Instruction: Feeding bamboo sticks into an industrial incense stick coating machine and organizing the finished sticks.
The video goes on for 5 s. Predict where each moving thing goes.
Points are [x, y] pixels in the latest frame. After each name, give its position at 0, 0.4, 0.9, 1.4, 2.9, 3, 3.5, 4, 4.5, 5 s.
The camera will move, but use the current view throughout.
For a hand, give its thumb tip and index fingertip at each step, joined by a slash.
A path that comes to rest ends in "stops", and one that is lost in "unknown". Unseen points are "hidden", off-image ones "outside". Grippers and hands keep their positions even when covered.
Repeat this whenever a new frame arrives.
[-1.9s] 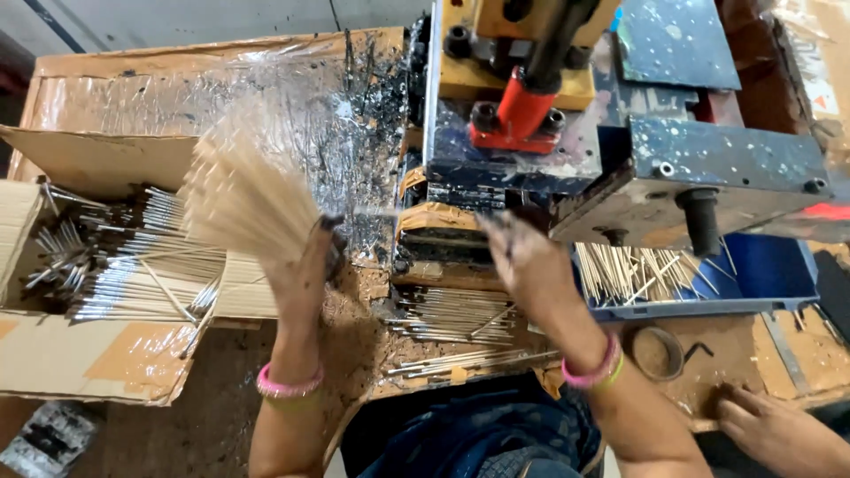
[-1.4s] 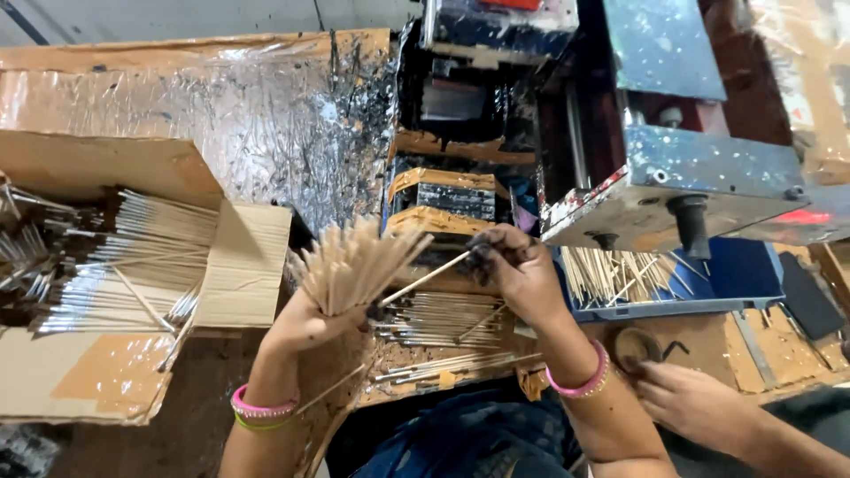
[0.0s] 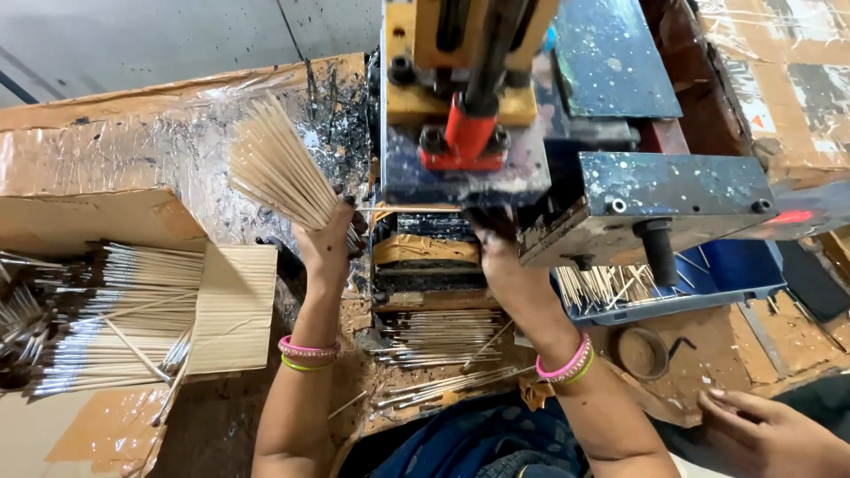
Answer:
bundle of thin wooden sticks: [286, 173] [305, 169] [312, 165] [306, 166] [294, 165] [300, 166] [294, 210] [399, 311] [295, 170] [310, 172]
thin wooden stick: [412, 208] [424, 212] [428, 212] [433, 226] hidden hidden hidden hidden hidden hidden
thin wooden stick: hidden hidden hidden hidden [341, 148] [344, 146] [406, 229] [466, 310] [414, 208] hidden
left hand: [346, 205]/[331, 199] [360, 209]/[357, 206] [364, 206]/[360, 205] [357, 204]/[351, 204] [350, 213]/[336, 198] [354, 214]/[341, 201] [346, 247]/[328, 223] [388, 336]/[400, 302] [353, 209]/[346, 198] [358, 212]/[355, 206]
right hand: [486, 232]/[477, 214] [500, 247]/[480, 210] [491, 242]/[485, 218] [498, 234]/[492, 210] [492, 246]/[490, 236] [490, 248]/[491, 240] [503, 247]/[502, 237] [502, 310]/[492, 291] [478, 230]/[459, 209] [488, 242]/[493, 228]

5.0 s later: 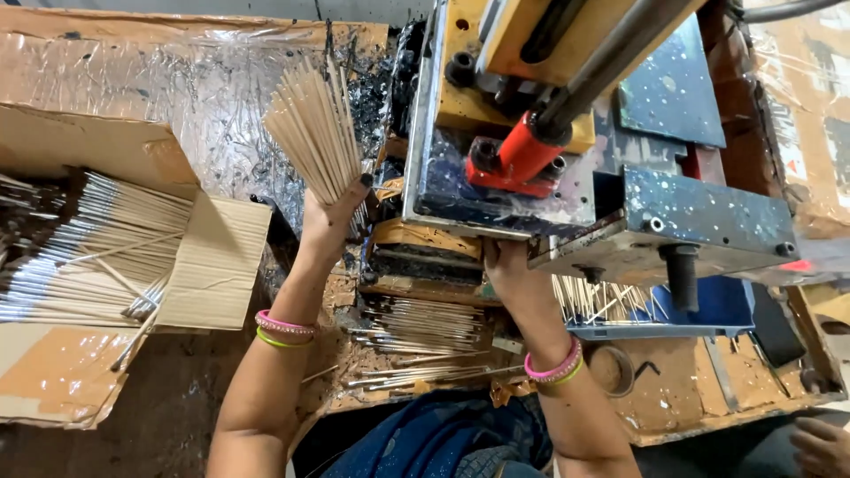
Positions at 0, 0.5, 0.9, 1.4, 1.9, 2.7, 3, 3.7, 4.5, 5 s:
bundle of thin wooden sticks: [316, 137] [248, 244] [402, 290] [308, 116] [310, 116] [369, 248] [281, 109] [295, 129] [327, 234] [308, 125]
thin wooden stick: hidden hidden [458, 299] [418, 183] hidden hidden hidden hidden hidden hidden
thin wooden stick: hidden hidden hidden hidden hidden [449, 284] [403, 178] hidden hidden hidden
thin wooden stick: hidden hidden hidden hidden hidden hidden hidden hidden [434, 274] [419, 188]
left hand: [361, 187]/[357, 180] [310, 277]/[300, 268] [385, 324]/[401, 294] [359, 168]/[353, 160] [359, 164]/[356, 161] [375, 295]/[383, 265] [337, 161]/[332, 151] [342, 179]/[338, 168] [354, 296]/[361, 259] [357, 175]/[353, 171]
right hand: [487, 236]/[494, 223] [554, 283]/[559, 273] [495, 301]/[492, 285] [485, 219]/[468, 192] [485, 209]/[495, 212] [502, 288]/[499, 272] [474, 212]/[453, 185] [488, 223]/[487, 194] [493, 275]/[493, 259] [502, 240]/[480, 204]

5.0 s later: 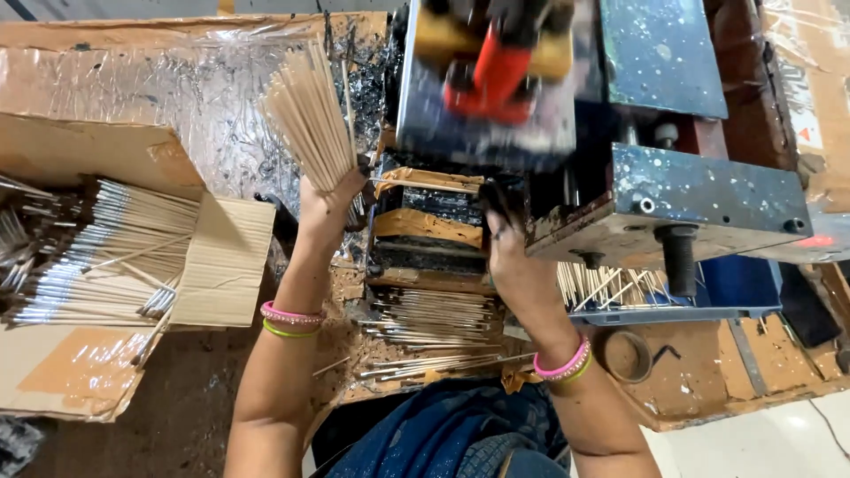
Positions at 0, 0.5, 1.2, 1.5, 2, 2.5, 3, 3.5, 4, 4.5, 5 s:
bundle of thin wooden sticks: [312, 126] [306, 123] [395, 282] [290, 141] [321, 111] [273, 187] [400, 281] [317, 117] [314, 124] [241, 253] [296, 186]
thin wooden stick: [349, 113] [390, 190] [445, 293] [407, 210] [426, 213] [445, 217] hidden hidden hidden hidden hidden
thin wooden stick: hidden hidden hidden hidden hidden hidden [448, 293] [429, 181] [444, 207] hidden hidden
thin wooden stick: hidden hidden hidden hidden hidden hidden hidden hidden hidden [312, 247] [414, 239]
left hand: [363, 174]/[359, 170] [355, 173]/[348, 170] [380, 314]/[391, 288] [343, 194]/[330, 179] [366, 156]/[359, 152] [324, 213]/[318, 204] [392, 306]/[401, 289] [364, 169]/[357, 166] [359, 174]/[348, 162] [307, 287]/[298, 272] [342, 230]/[336, 214]
right hand: [511, 237]/[488, 200] [515, 201]/[512, 183] [492, 283]/[482, 272] [484, 228]/[475, 213] [486, 228]/[484, 206] [521, 252]/[523, 240] [495, 288]/[488, 274] [486, 208]/[476, 185] [512, 207]/[507, 184] [582, 293]/[593, 280] [484, 260]/[475, 244]

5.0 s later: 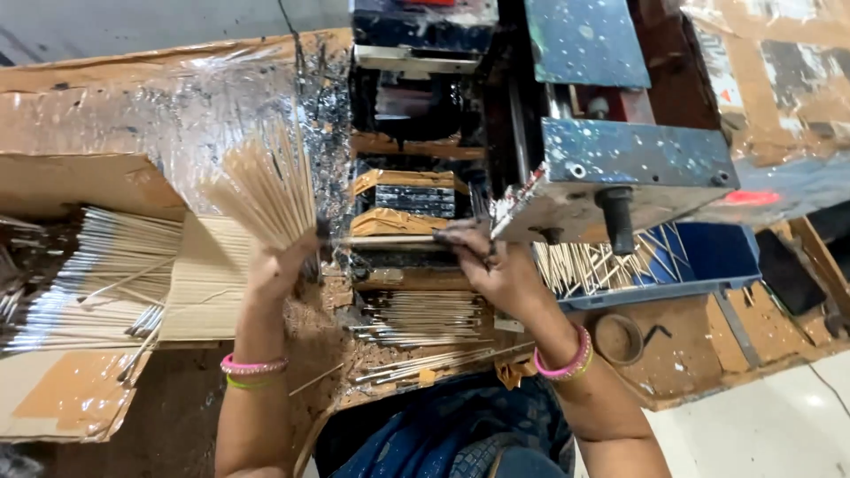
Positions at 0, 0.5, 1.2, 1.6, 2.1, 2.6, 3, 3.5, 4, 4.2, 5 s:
bundle of thin wooden sticks: [266, 199] [289, 137] [282, 268] [366, 326] [276, 128] [284, 129] [237, 241] [296, 217] [272, 130] [280, 136] [311, 265]
thin wooden stick: hidden hidden hidden [422, 294] [400, 180] hidden hidden hidden hidden hidden hidden
thin wooden stick: hidden hidden hidden hidden hidden hidden hidden [419, 265] [390, 178] hidden hidden
thin wooden stick: hidden hidden hidden hidden hidden hidden hidden hidden [309, 105] [313, 113] [398, 264]
left hand: [315, 237]/[308, 223] [337, 176]/[331, 168] [312, 291]/[301, 276] [367, 321]/[367, 310] [331, 175]/[323, 170] [339, 172]/[331, 165] [298, 269]/[290, 258] [334, 269]/[335, 242] [328, 176]/[318, 165] [331, 179]/[325, 172] [346, 296]/[350, 281]
right hand: [455, 252]/[443, 237] [457, 225]/[460, 198] [518, 249]/[527, 254] [461, 290]/[456, 269] [472, 201]/[446, 177] [471, 200]/[472, 183] [539, 260]/[548, 248] [470, 272]/[467, 253] [467, 212]/[457, 195] [468, 227]/[459, 205] [514, 288]/[524, 265]

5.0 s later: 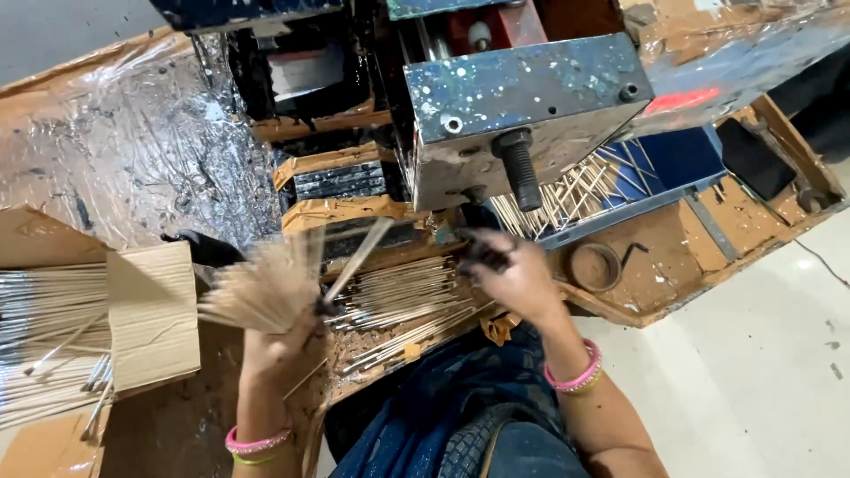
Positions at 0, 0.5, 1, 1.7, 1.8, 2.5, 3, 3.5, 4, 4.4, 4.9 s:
bundle of thin wooden sticks: [263, 285] [159, 167] [191, 155] [164, 286] [231, 290] [175, 146] [191, 158] [183, 297] [212, 236] [195, 160] [191, 162]
thin wooden stick: [356, 262] [306, 191] hidden hidden hidden hidden hidden hidden hidden hidden hidden
thin wooden stick: hidden hidden hidden [226, 237] [312, 260] [318, 171] hidden hidden hidden hidden hidden
thin wooden stick: hidden hidden hidden hidden hidden hidden hidden [237, 251] [347, 241] [332, 174] hidden
thin wooden stick: hidden hidden hidden hidden hidden hidden hidden hidden hidden [224, 118] [205, 111]
left hand: [308, 308]/[309, 292] [246, 200]/[227, 190] [261, 187]/[252, 182] [241, 299]/[232, 288] [286, 307]/[279, 295] [255, 184]/[249, 187] [247, 205]/[249, 206] [249, 299]/[240, 293] [287, 253]/[278, 237] [263, 183]/[262, 181] [261, 192]/[256, 189]
right hand: [478, 262]/[483, 235] [366, 211]/[346, 202] [418, 208]/[405, 188] [527, 216]/[537, 205] [486, 241]/[490, 215] [401, 177]/[375, 157] [420, 189]/[406, 164] [521, 227]/[523, 218] [416, 230]/[396, 215] [417, 194]/[385, 168] [409, 178]/[412, 178]

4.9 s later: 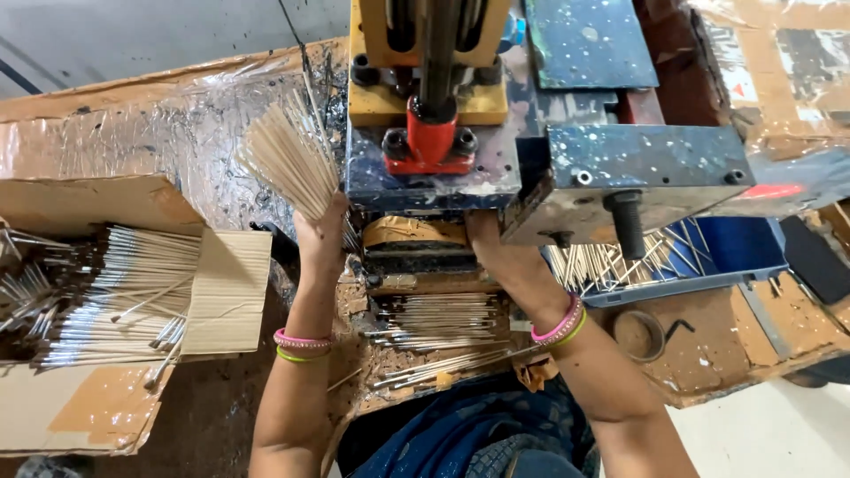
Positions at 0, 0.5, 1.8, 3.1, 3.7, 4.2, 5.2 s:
bundle of thin wooden sticks: [292, 159] [292, 278] [302, 153] [292, 147] [284, 177] [314, 284] [290, 152]
thin wooden stick: [316, 119] [363, 259] hidden hidden hidden hidden hidden
left hand: [343, 197]/[338, 193] [334, 286]/[335, 286] [345, 190]/[345, 193] [346, 177]/[345, 180] [334, 204]/[329, 201] [353, 306]/[351, 291] [345, 179]/[345, 173]
right hand: [479, 211]/[482, 211] [563, 273]/[568, 254] [479, 206]/[477, 185] [481, 223]/[457, 186] [482, 209]/[475, 179] [509, 285]/[504, 264] [481, 219]/[479, 206]

